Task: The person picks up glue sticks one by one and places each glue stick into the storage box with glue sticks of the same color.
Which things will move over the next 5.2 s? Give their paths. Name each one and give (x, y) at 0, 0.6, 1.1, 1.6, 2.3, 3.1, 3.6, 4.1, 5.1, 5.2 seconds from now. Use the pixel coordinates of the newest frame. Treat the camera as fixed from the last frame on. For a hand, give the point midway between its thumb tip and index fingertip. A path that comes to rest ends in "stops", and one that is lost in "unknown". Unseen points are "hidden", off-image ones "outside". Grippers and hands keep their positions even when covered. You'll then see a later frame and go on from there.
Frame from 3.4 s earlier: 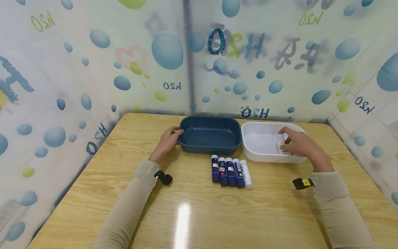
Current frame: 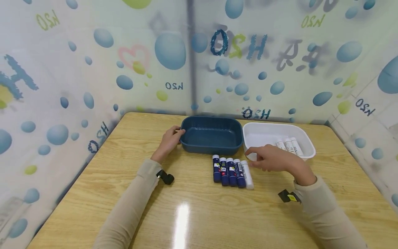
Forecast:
white glue stick: (248, 174) (248, 174) (247, 175) (249, 176) (260, 178) (259, 171) (257, 155) (264, 132) (272, 142) (272, 142)
right hand: (244, 161) (242, 166) (241, 169) (242, 172) (249, 175) (250, 167) (250, 153) (255, 130) (264, 136) (264, 137)

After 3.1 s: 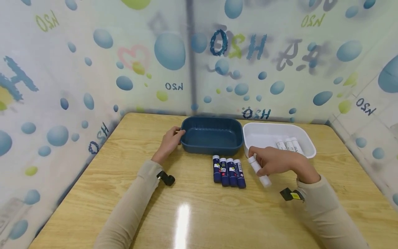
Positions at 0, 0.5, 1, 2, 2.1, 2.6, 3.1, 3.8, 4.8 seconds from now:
white glue stick: (259, 172) (258, 155) (264, 132) (273, 142) (272, 142) (273, 144) (275, 146) stops
right hand: (250, 168) (250, 153) (255, 130) (264, 136) (264, 137) (264, 139) (267, 143) (256, 135) (238, 152)

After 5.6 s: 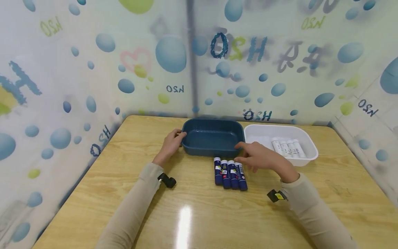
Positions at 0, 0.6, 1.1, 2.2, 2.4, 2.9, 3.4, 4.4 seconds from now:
blue glue stick with white end: (241, 176) (241, 176) (240, 177) (238, 176) (239, 177) (239, 177) (243, 174) (246, 164)
blue glue stick with white end: (218, 171) (218, 171) (218, 171) (218, 171) (218, 171) (218, 171) (212, 171) (200, 171)

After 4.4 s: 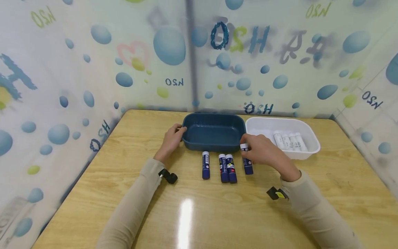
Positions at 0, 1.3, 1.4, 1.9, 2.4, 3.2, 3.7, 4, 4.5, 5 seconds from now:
blue glue stick with white end: (247, 159) (244, 147) (244, 147) (241, 147) (243, 147) (241, 150) (239, 152) (239, 153) (236, 157) (235, 157)
right hand: (238, 149) (236, 138) (235, 137) (233, 139) (235, 139) (233, 142) (231, 144) (230, 145) (228, 149) (228, 150)

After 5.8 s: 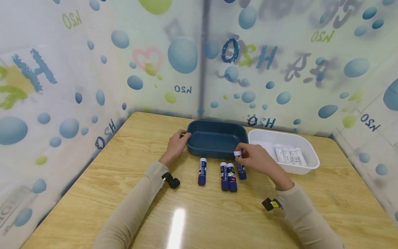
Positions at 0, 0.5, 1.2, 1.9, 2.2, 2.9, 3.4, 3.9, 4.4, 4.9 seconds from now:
blue glue stick with white end: (240, 165) (242, 160) (242, 138) (239, 138) (239, 142) stops
right hand: (233, 156) (235, 151) (235, 129) (232, 132) (232, 133) (230, 138) (231, 136) (227, 141) (230, 159) (234, 163)

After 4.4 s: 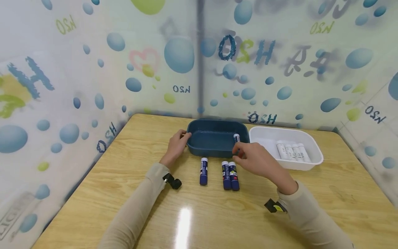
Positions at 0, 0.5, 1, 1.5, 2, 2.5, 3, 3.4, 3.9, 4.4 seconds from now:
right hand: (231, 158) (234, 162) (233, 170) stops

